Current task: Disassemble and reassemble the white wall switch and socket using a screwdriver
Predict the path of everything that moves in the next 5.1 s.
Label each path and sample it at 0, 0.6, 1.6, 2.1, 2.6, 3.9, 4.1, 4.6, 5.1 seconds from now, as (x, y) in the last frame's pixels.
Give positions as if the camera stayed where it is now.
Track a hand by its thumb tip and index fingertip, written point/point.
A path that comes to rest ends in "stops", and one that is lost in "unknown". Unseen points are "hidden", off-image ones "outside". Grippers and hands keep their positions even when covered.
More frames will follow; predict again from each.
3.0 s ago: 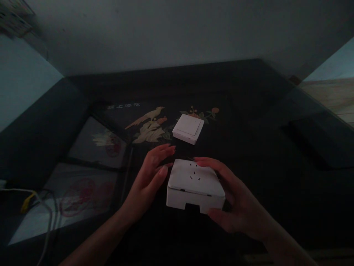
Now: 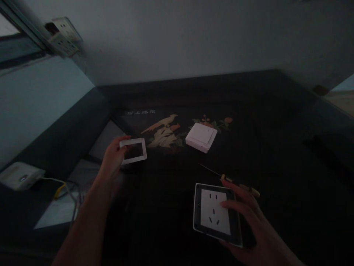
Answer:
white wall socket box: (217, 214) (197, 201) (190, 179) (182, 178) (183, 178) (192, 179) stops
white socket cover frame: hidden (131, 149) (141, 147) stops
yellow and black screwdriver: (233, 183) (233, 183) (242, 158) (247, 164) (244, 165) (236, 143) (236, 139) (236, 144) (230, 145)
right hand: (225, 230)/(220, 206) (208, 226)/(200, 179) (243, 167)/(244, 160) (255, 173)/(261, 168) (253, 174)/(257, 170) (222, 144)/(234, 152) (226, 152)/(229, 159) (233, 157)/(230, 158) (234, 156)/(230, 159)

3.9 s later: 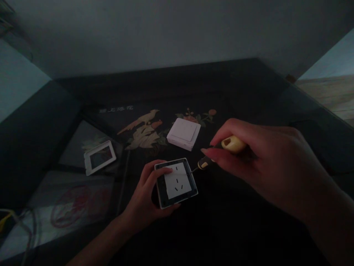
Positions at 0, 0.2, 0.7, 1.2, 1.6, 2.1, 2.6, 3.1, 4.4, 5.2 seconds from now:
yellow and black screwdriver: (215, 156) (212, 159) (213, 164) (209, 162) (213, 156) (209, 161) (207, 155) (208, 153) (208, 154) (205, 158)
right hand: (202, 146)/(217, 152) (206, 155)/(212, 163) (215, 162)/(212, 162) (217, 159)/(213, 164) (214, 154)/(209, 141) (219, 157)/(206, 151) (211, 148)/(207, 145) (206, 149)/(201, 143) (209, 153)/(197, 132) (207, 158)/(195, 143)

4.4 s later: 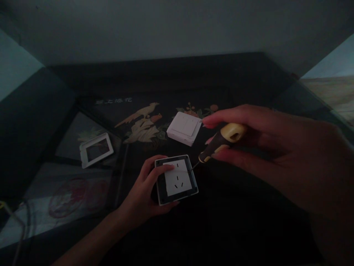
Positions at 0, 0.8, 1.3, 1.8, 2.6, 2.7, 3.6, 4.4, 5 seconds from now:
yellow and black screwdriver: (215, 146) (211, 149) (212, 155) (212, 153) (207, 159) (207, 154) (211, 159) (204, 165) (203, 160)
left hand: (172, 195)/(173, 168) (173, 194)/(173, 167) (176, 198)/(167, 155) (175, 198)/(169, 158) (175, 198)/(173, 158) stops
right hand: (213, 147)/(201, 123) (211, 152)/(198, 136) (212, 155)/(190, 123) (219, 151)/(198, 127) (205, 164)/(186, 147) (208, 157)/(184, 141) (201, 162)/(184, 143) (206, 169)/(177, 150) (199, 166)/(180, 148)

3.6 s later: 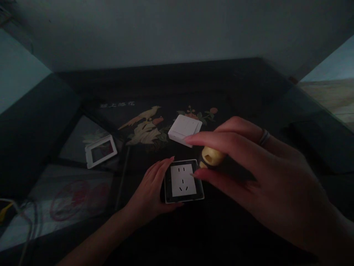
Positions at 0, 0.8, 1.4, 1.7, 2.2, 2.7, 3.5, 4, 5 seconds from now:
yellow and black screwdriver: (209, 158) (203, 163) (201, 159) (202, 164) (204, 170) (203, 162) (209, 165) (202, 169) (212, 162)
right hand: (200, 161)/(185, 144) (205, 167)/(178, 150) (198, 164)/(181, 148) (201, 174)/(177, 155) (205, 177)/(186, 160) (198, 167)/(183, 158) (203, 176)/(185, 157) (205, 176)/(178, 159) (219, 166)/(187, 152)

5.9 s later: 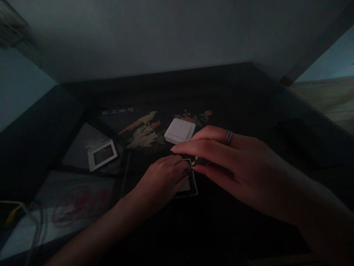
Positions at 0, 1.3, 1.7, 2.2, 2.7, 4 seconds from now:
yellow and black screwdriver: (197, 159) (238, 146) (239, 142) (212, 149) (208, 148) (193, 164)
left hand: (184, 173)/(187, 175) (182, 173)/(189, 173) (185, 172)/(188, 167) (185, 193)/(184, 159) (186, 192)/(185, 159) (188, 191)/(190, 165)
right hand: (202, 164)/(172, 152) (233, 149)/(210, 135) (232, 147)/(211, 131) (204, 154)/(204, 150) (201, 152)/(201, 149) (185, 163)/(176, 157)

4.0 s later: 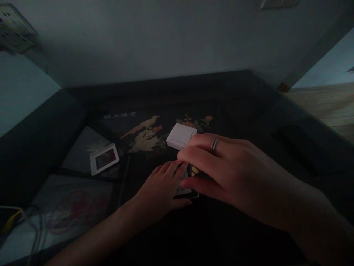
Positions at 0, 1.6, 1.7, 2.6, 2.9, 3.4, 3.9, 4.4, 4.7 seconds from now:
yellow and black screwdriver: (195, 171) (238, 159) (240, 160) (258, 141) (264, 135) (262, 132) (256, 132) (227, 137) (216, 141)
left hand: (189, 197)/(191, 171) (187, 173)/(189, 178) (188, 172)/(188, 177) (182, 177)/(186, 179) (181, 177)/(185, 178) (178, 175)/(182, 175) (184, 177)/(191, 176) (116, 151)/(121, 149) (120, 154)/(122, 152)
right hand: (188, 170)/(178, 164) (250, 151)/(233, 168) (251, 154)/(234, 168) unknown

